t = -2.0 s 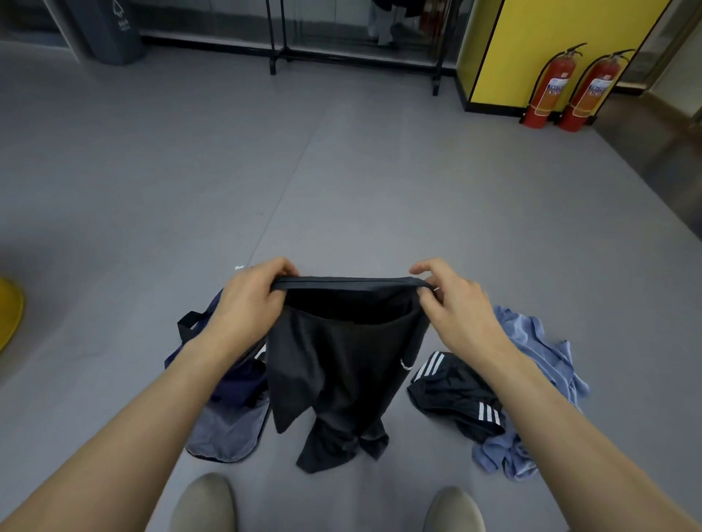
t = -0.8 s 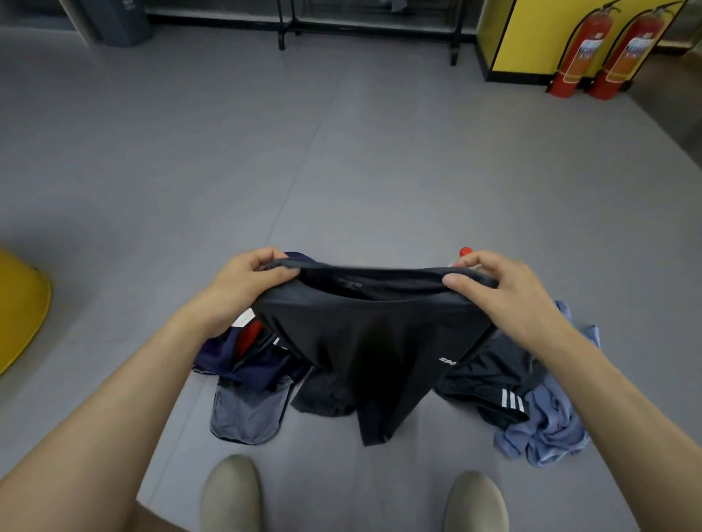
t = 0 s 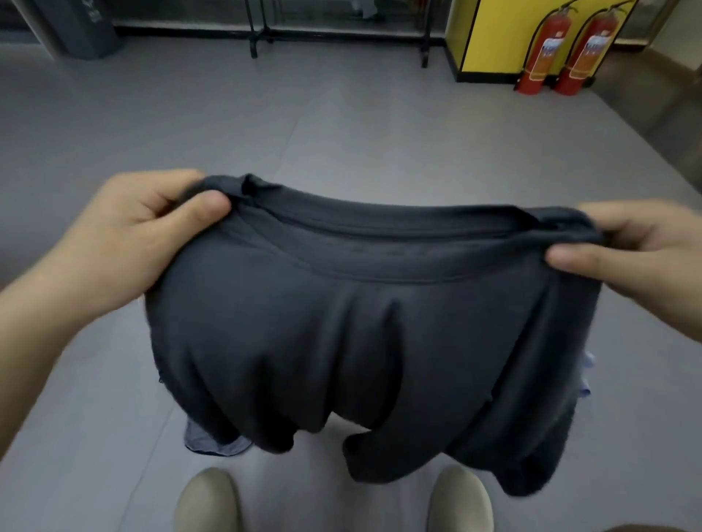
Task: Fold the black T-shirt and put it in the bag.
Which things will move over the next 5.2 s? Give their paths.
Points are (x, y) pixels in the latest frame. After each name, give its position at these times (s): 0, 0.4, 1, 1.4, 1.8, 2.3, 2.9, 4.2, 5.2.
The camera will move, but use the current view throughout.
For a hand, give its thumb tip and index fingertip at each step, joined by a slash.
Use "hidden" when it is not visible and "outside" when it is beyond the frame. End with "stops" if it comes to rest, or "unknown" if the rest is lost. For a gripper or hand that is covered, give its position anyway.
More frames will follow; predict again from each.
black T-shirt: (373, 324) (357, 261) (363, 298) (355, 351) (355, 349) (356, 355) (360, 343) (344, 344) (363, 350)
left hand: (227, 186)/(242, 198) (282, 91)/(276, 109) (315, 344)/(309, 346) (308, 450)/(307, 444) (354, 437)/(333, 438) (309, 487)/(292, 476) (407, 363)/(395, 360) (293, 380)/(290, 378) (314, 443)/(319, 410)
right hand: (556, 255)/(522, 240) (478, 136)/(475, 142) (438, 362)/(433, 354) (397, 448)/(402, 443) (389, 380)/(400, 364) (397, 392)/(407, 389) (386, 417)/(384, 413) (282, 351)/(293, 367) (331, 400)/(343, 386)

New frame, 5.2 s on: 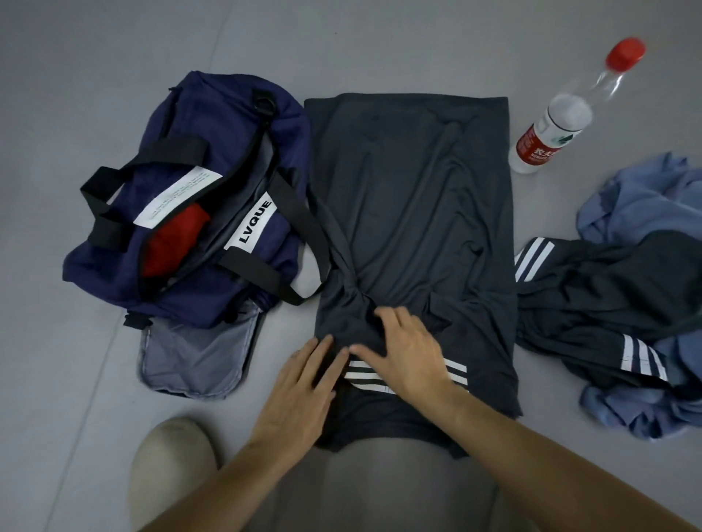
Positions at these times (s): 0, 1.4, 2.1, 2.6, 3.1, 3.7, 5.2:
black T-shirt: (415, 263) (419, 265) (412, 235) (413, 247) (417, 255) (413, 254) (413, 262)
left hand: (329, 395)/(338, 350) (327, 397)/(343, 384) (381, 316)/(380, 276) (356, 344)/(364, 304) (360, 293)/(354, 299) (374, 339)/(377, 279) (343, 300)/(360, 263)
right hand: (358, 342)/(377, 316) (482, 441)/(458, 420) (439, 348)/(449, 297) (471, 376)/(465, 339) (487, 308)/(494, 310) (458, 351)/(468, 301) (467, 324)/(460, 286)

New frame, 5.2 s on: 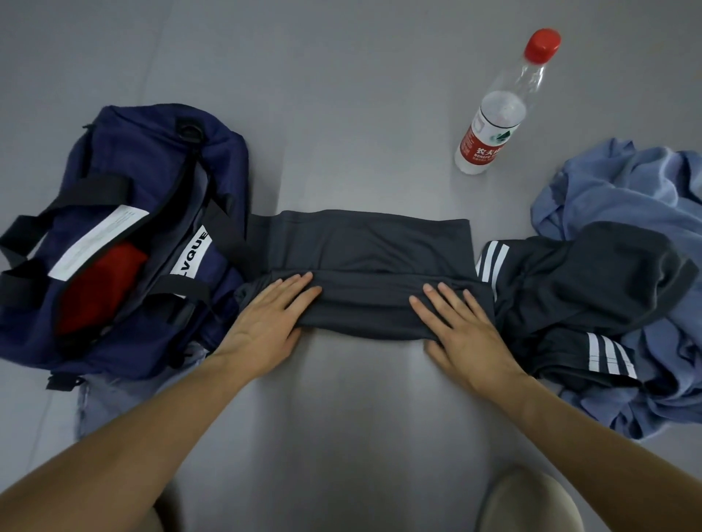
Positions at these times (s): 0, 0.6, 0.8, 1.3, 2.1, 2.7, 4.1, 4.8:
black T-shirt: (367, 277) (371, 309) (371, 306) (368, 297) (366, 281) (374, 271) (384, 293) (386, 302)
left hand: (299, 327)/(313, 285) (292, 292)/(298, 273) (335, 329)/(338, 292) (365, 279)/(364, 250) (371, 395)/(369, 330) (360, 303)/(353, 276) (376, 336)/(367, 303) (376, 297)/(354, 275)
right hand: (429, 337)/(419, 298) (449, 311)/(440, 281) (412, 350)/(410, 306) (380, 390)/(376, 348) (375, 372)/(369, 351) (377, 364)/(380, 310) (386, 361)/(389, 303) (376, 314)/(399, 259)

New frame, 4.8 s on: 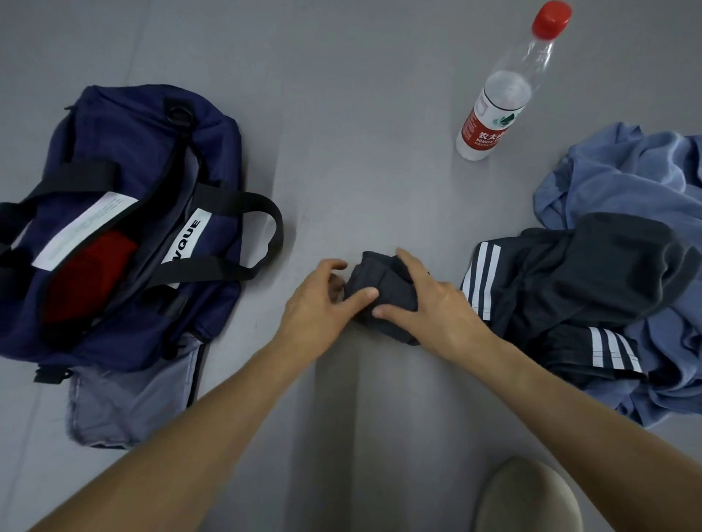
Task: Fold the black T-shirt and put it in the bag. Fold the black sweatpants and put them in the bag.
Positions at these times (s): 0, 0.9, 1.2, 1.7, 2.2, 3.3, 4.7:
black T-shirt: (384, 293) (139, 204) (134, 229) (136, 243) (143, 194) hidden hidden
navy duffel bag: (123, 233) (123, 233) (100, 236) (22, 234) outside hidden hidden
left hand: (374, 288)/(351, 265) (120, 151)/(146, 160) (84, 268)/(98, 267) outside (12, 293)/outside (273, 282)/(251, 204) unknown
right hand: (373, 305)/(398, 249) (114, 187)/(142, 151) (103, 216)/(153, 174) (121, 239)/(162, 202) (121, 191)/(161, 161) (410, 302)/(400, 247) unknown

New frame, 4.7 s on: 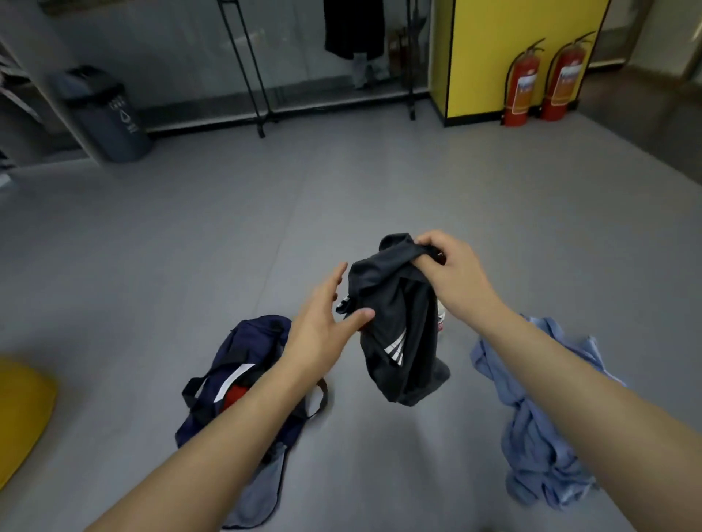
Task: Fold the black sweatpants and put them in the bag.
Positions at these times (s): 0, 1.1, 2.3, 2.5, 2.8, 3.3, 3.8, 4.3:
black sweat shorts with white stripes: (395, 318) (318, 330) (330, 354) (331, 360) (315, 371) (297, 363) (323, 401) (325, 401)
left hand: (371, 308)/(344, 260) (289, 238)/(290, 256) (318, 343)/(304, 340) (317, 356)/(306, 363) (299, 323)/(309, 316) (287, 312)/(284, 294) (313, 347)/(315, 310) (279, 350)/(298, 331)
right hand: (413, 254)/(409, 256) (323, 313)/(339, 315) (324, 300)/(315, 304) (317, 290)/(309, 290) (314, 348)/(313, 292) (303, 340)/(290, 322) (310, 335)/(315, 337) (318, 342)/(333, 340)

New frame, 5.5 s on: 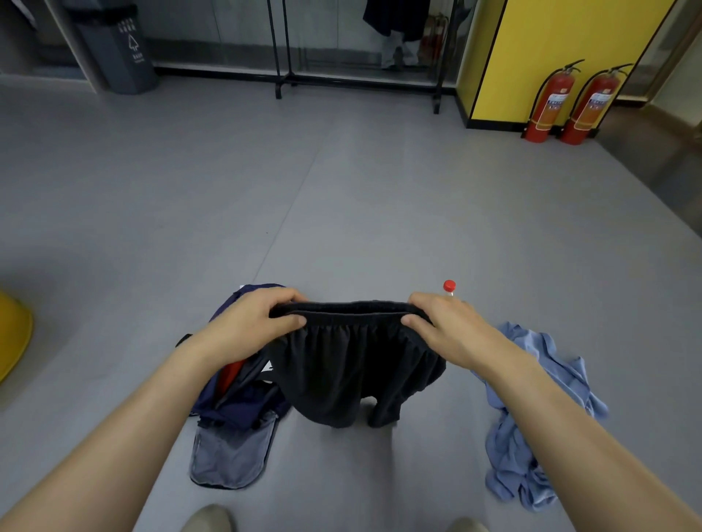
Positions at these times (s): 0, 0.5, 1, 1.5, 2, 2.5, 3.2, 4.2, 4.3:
black sweat shorts with white stripes: (353, 360) (328, 367) (317, 351) (348, 356) (387, 304) (391, 343) (384, 395) (357, 390) (352, 385)
left hand: (302, 320)/(310, 315) (261, 287)/(252, 303) (249, 286)/(248, 295) (273, 322)/(275, 314) (327, 248)/(322, 248) (334, 391)/(329, 387) (388, 443)/(380, 437) (364, 442)/(370, 429) (342, 444)/(346, 432)
right hand: (406, 312)/(421, 324) (382, 334)/(393, 322) (407, 329)/(415, 329) (444, 301)/(436, 303) (479, 253)/(477, 252) (459, 397)/(455, 392) (441, 403)/(437, 401) (377, 315)/(375, 311) (349, 311)/(347, 305)

